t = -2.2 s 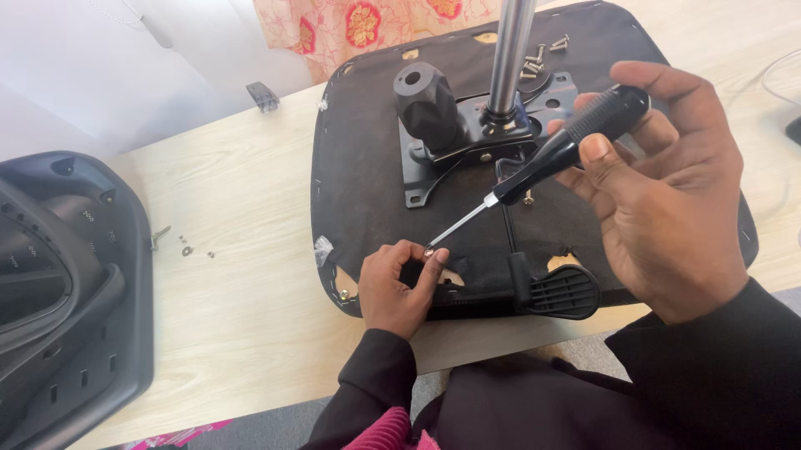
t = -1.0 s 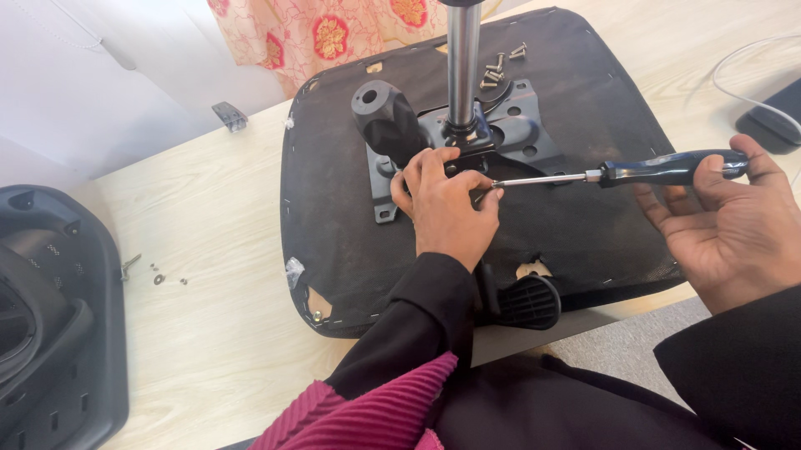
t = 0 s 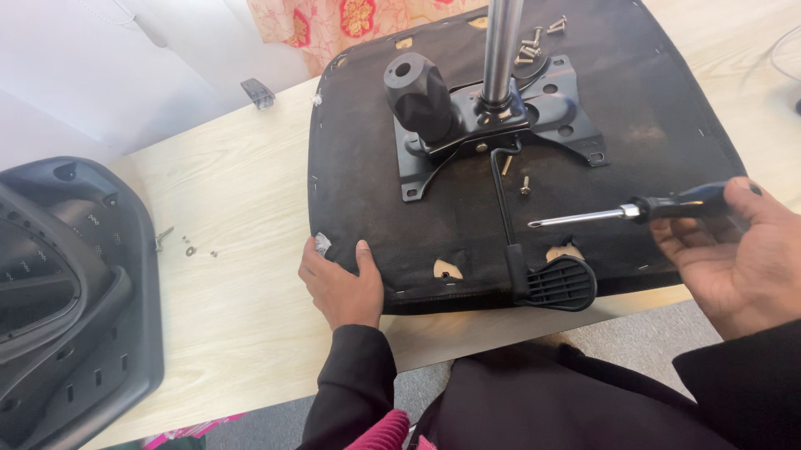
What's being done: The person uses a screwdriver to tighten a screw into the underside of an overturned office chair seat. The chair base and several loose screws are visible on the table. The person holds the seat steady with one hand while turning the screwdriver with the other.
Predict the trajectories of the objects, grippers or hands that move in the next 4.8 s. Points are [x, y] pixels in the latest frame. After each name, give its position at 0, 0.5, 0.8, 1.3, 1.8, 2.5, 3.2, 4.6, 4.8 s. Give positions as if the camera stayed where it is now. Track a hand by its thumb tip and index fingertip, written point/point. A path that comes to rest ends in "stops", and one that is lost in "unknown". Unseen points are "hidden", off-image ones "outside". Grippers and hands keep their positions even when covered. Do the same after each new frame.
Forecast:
black-handled screwdriver: [657, 207] [709, 317] [716, 321] [728, 280] [741, 264] [673, 309] [677, 278] [610, 270] [494, 262]
black office chair seat with mechanism: [507, 156] [510, 157] [510, 157] [513, 154] [512, 149] [514, 156] [501, 152] [511, 172] [503, 173]
left hand: [362, 244]/[309, 238] [353, 240]/[302, 242] [350, 241]/[304, 244] [366, 250]/[323, 258] [384, 264]/[339, 277] [360, 239]/[342, 272] [355, 260]/[340, 290] [420, 348]/[340, 293] [417, 354]/[338, 295]
right hand: [746, 193]/[727, 193] [735, 242]/[731, 274] [701, 249]/[707, 271] [716, 214]/[717, 232] [741, 190]/[758, 196] [662, 226]/[666, 244] [659, 224]/[653, 233] [634, 156]/[628, 150] [508, 236]/[532, 155]

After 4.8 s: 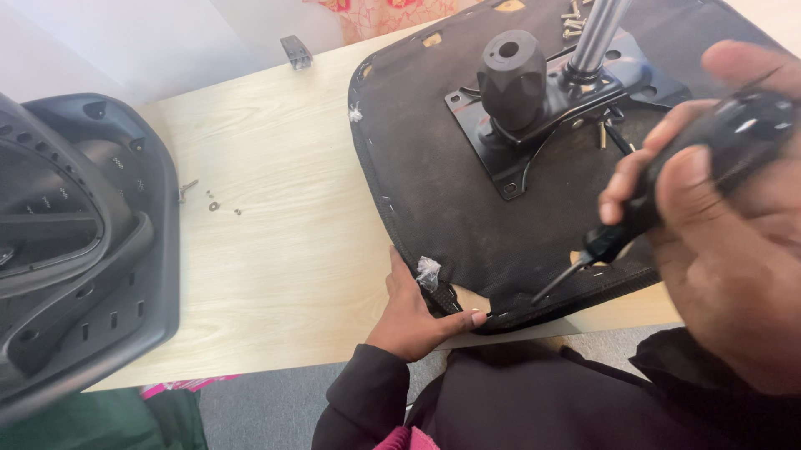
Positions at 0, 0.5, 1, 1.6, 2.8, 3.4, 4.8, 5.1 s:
black-handled screwdriver: [651, 202] [549, 237] [538, 247] [528, 249] [473, 268] [461, 281] [463, 268] [467, 264]
silver screw: [470, 290] [470, 290] [470, 290] [476, 316] hidden hidden [464, 321] [464, 323]
left hand: [480, 317]/[389, 253] [476, 303]/[384, 250] [476, 309]/[389, 250] [481, 321]/[474, 311] [475, 325]/[467, 312] [472, 322]/[461, 306] [473, 330]/[469, 311] [474, 332]/[469, 311]
right hand: [690, 169]/[726, 83] [535, 233]/[565, 142] [529, 246]/[550, 157] [517, 252]/[540, 170] [464, 298]/[434, 218] [465, 313]/[429, 250] [481, 256]/[456, 211] [471, 269]/[463, 211]

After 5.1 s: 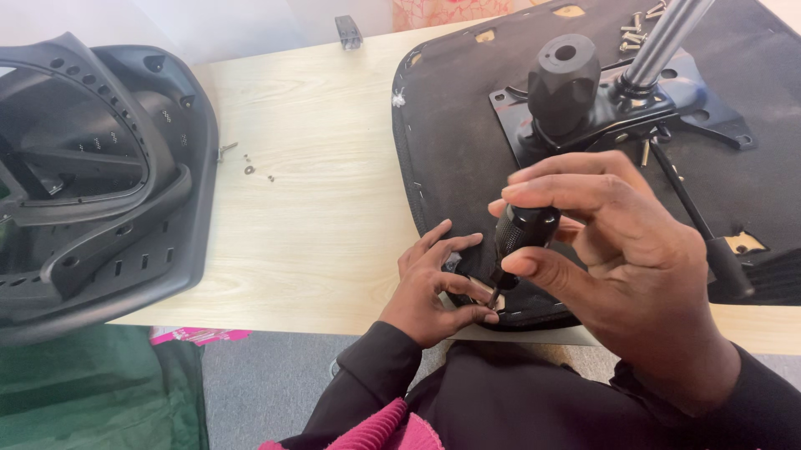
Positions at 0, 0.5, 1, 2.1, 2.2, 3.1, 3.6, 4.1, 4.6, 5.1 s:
black-handled screwdriver: [513, 245] [515, 251] [515, 255] [525, 253] [526, 254] [529, 253] [534, 250] [531, 253] [539, 247] [538, 251]
right hand: [516, 251]/[518, 192] [546, 234]/[516, 201] [524, 247]/[521, 200] [551, 251]/[531, 213] [556, 247]/[527, 215] [552, 251]/[527, 212] [540, 261]/[538, 212] [552, 255]/[539, 211] [571, 244]/[557, 197] [542, 266]/[548, 210]

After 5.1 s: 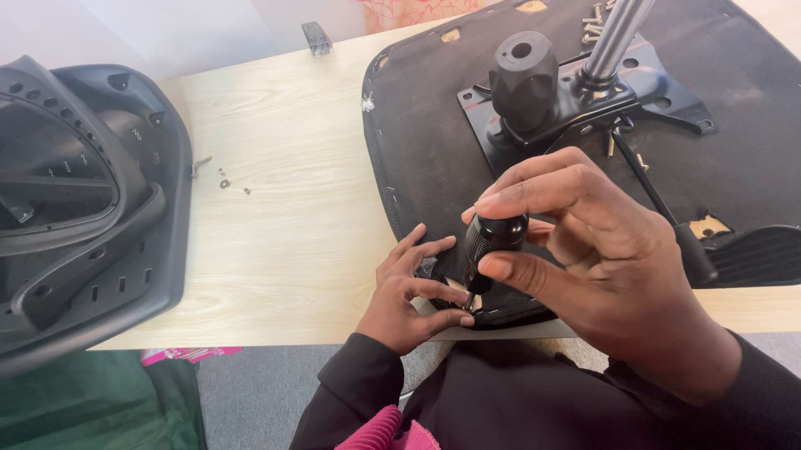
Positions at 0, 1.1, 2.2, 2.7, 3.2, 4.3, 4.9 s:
right hand: [493, 266]/[492, 211] [500, 264]/[481, 217] [515, 239]/[504, 203] [495, 265]/[492, 207] [511, 249]/[489, 219] [500, 258]/[488, 207] [507, 255]/[495, 203]

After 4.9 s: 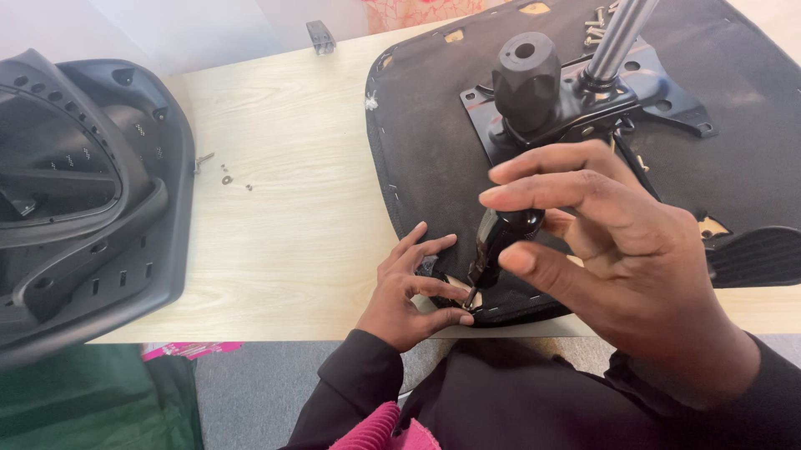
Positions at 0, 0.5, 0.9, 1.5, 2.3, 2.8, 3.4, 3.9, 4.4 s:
right hand: [511, 255]/[499, 202] [539, 215]/[508, 187] [505, 256]/[500, 204] [514, 246]/[506, 190] [505, 255]/[502, 206] [539, 226]/[510, 198] [540, 236]/[517, 206] [522, 242]/[521, 195] [516, 250]/[506, 200]

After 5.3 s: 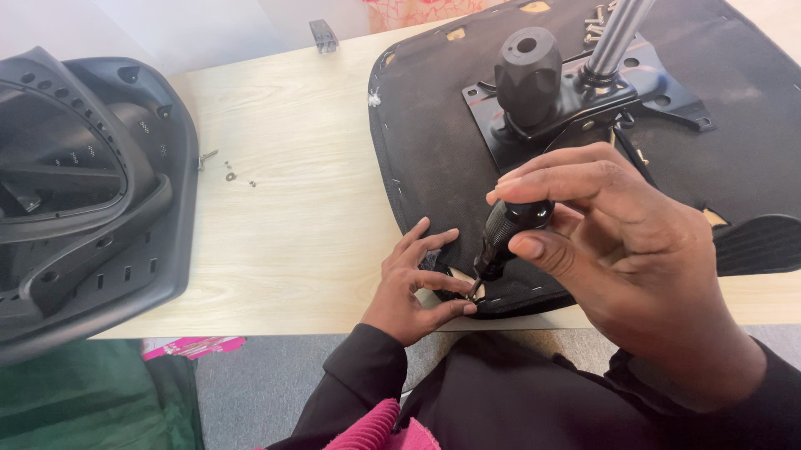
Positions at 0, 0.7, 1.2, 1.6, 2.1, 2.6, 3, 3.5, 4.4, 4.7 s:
black-handled screwdriver: [499, 240] [502, 239] [504, 241] [506, 234] [508, 238] [512, 228] [516, 230] [516, 230] [514, 229] [513, 237]
right hand: [520, 240]/[512, 193] [537, 235]/[520, 200] [524, 245]/[517, 189] [557, 205]/[523, 178] [531, 222]/[525, 184] [522, 241]/[525, 177] [535, 221]/[529, 163] [522, 235]/[527, 167] [554, 229]/[551, 165] [526, 236]/[541, 171]

